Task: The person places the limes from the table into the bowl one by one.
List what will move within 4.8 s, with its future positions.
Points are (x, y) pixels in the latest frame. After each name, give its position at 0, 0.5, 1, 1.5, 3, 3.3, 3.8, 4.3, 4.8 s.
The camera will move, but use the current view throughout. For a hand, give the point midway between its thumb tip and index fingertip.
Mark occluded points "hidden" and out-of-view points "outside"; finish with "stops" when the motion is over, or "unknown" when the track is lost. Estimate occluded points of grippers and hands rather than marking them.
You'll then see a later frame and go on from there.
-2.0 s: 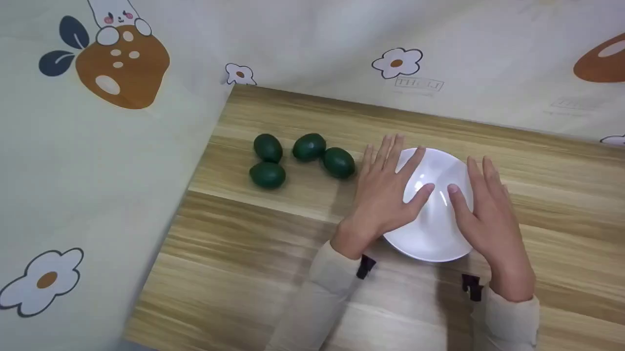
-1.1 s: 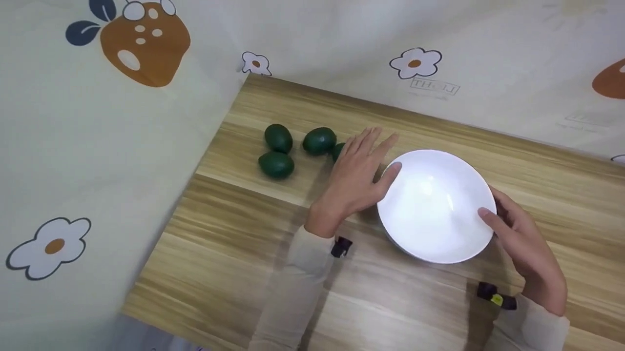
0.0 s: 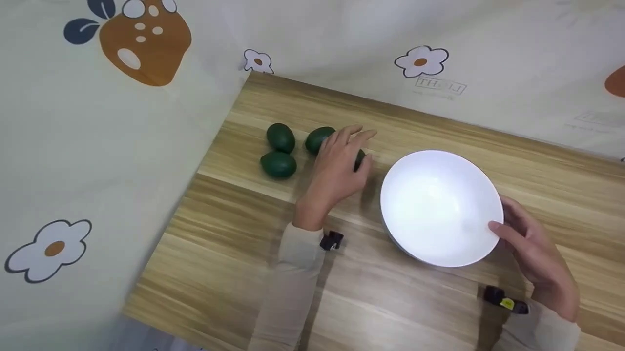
left hand: (369, 146) (364, 147) (360, 150) (354, 151) (360, 162) (361, 163) (362, 163) (367, 161) (367, 158)

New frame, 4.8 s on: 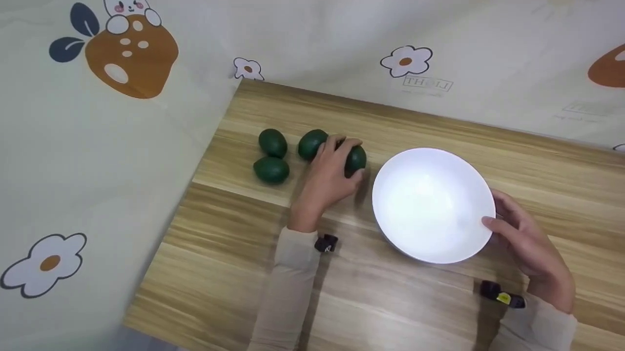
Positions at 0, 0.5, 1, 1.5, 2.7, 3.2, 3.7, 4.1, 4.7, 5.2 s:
dark green lime: (352, 158) (354, 154) (357, 153) (358, 152) (366, 151) (372, 152) (377, 154) (386, 159) (392, 161) (397, 165)
left hand: (358, 159) (361, 156) (364, 155) (364, 154) (374, 155) (377, 155) (383, 157) (392, 163) (397, 166) (403, 169)

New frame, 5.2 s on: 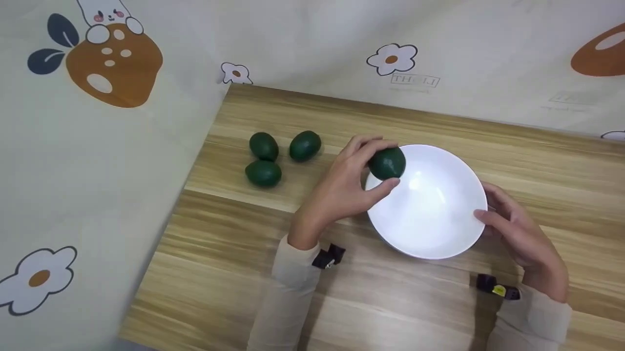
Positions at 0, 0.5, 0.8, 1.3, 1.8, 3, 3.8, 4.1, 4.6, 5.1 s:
dark green lime: (387, 163) (394, 167) (399, 170) (404, 173) (410, 176) (411, 180) (410, 179) (410, 179) (426, 211) (426, 211)
left hand: (393, 167) (402, 172) (405, 175) (407, 177) (412, 181) (416, 185) (415, 185) (415, 186) (413, 183) (411, 179)

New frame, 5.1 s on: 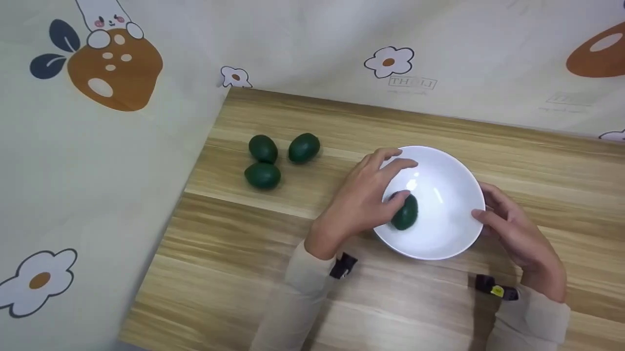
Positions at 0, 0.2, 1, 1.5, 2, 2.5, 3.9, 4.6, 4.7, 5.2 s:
left hand: (408, 180) (407, 178) (391, 171) (366, 163) (339, 162) (317, 162) (274, 172) stops

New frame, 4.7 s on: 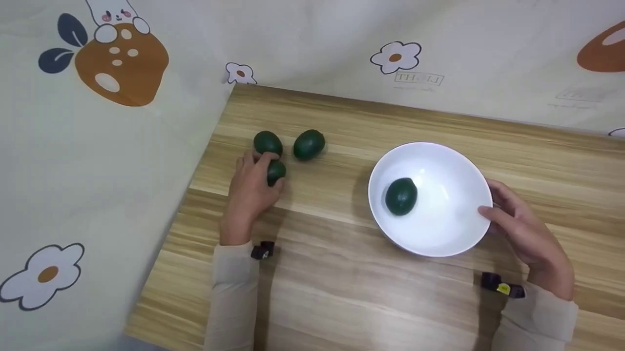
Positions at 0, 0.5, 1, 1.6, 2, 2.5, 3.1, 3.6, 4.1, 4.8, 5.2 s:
dark green lime: (270, 173) (270, 172) (275, 172) (285, 171) (288, 171) (293, 170) (303, 169) (322, 167) (338, 164) (350, 168) (350, 166)
left hand: (277, 171) (277, 171) (282, 171) (292, 171) (296, 170) (301, 169) (310, 168) (328, 166) (343, 163) (355, 167) (354, 166)

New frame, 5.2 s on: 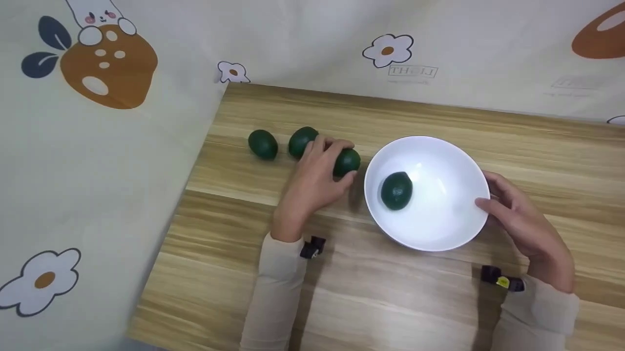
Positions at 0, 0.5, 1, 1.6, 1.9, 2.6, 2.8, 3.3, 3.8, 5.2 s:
dark green lime: (344, 163) (349, 163) (349, 161) (352, 161) (354, 161) (365, 159) (369, 159) (378, 162) (390, 168) (398, 174)
left hand: (349, 162) (355, 162) (355, 160) (359, 160) (361, 159) (371, 158) (377, 159) (386, 162) (398, 169) (407, 177)

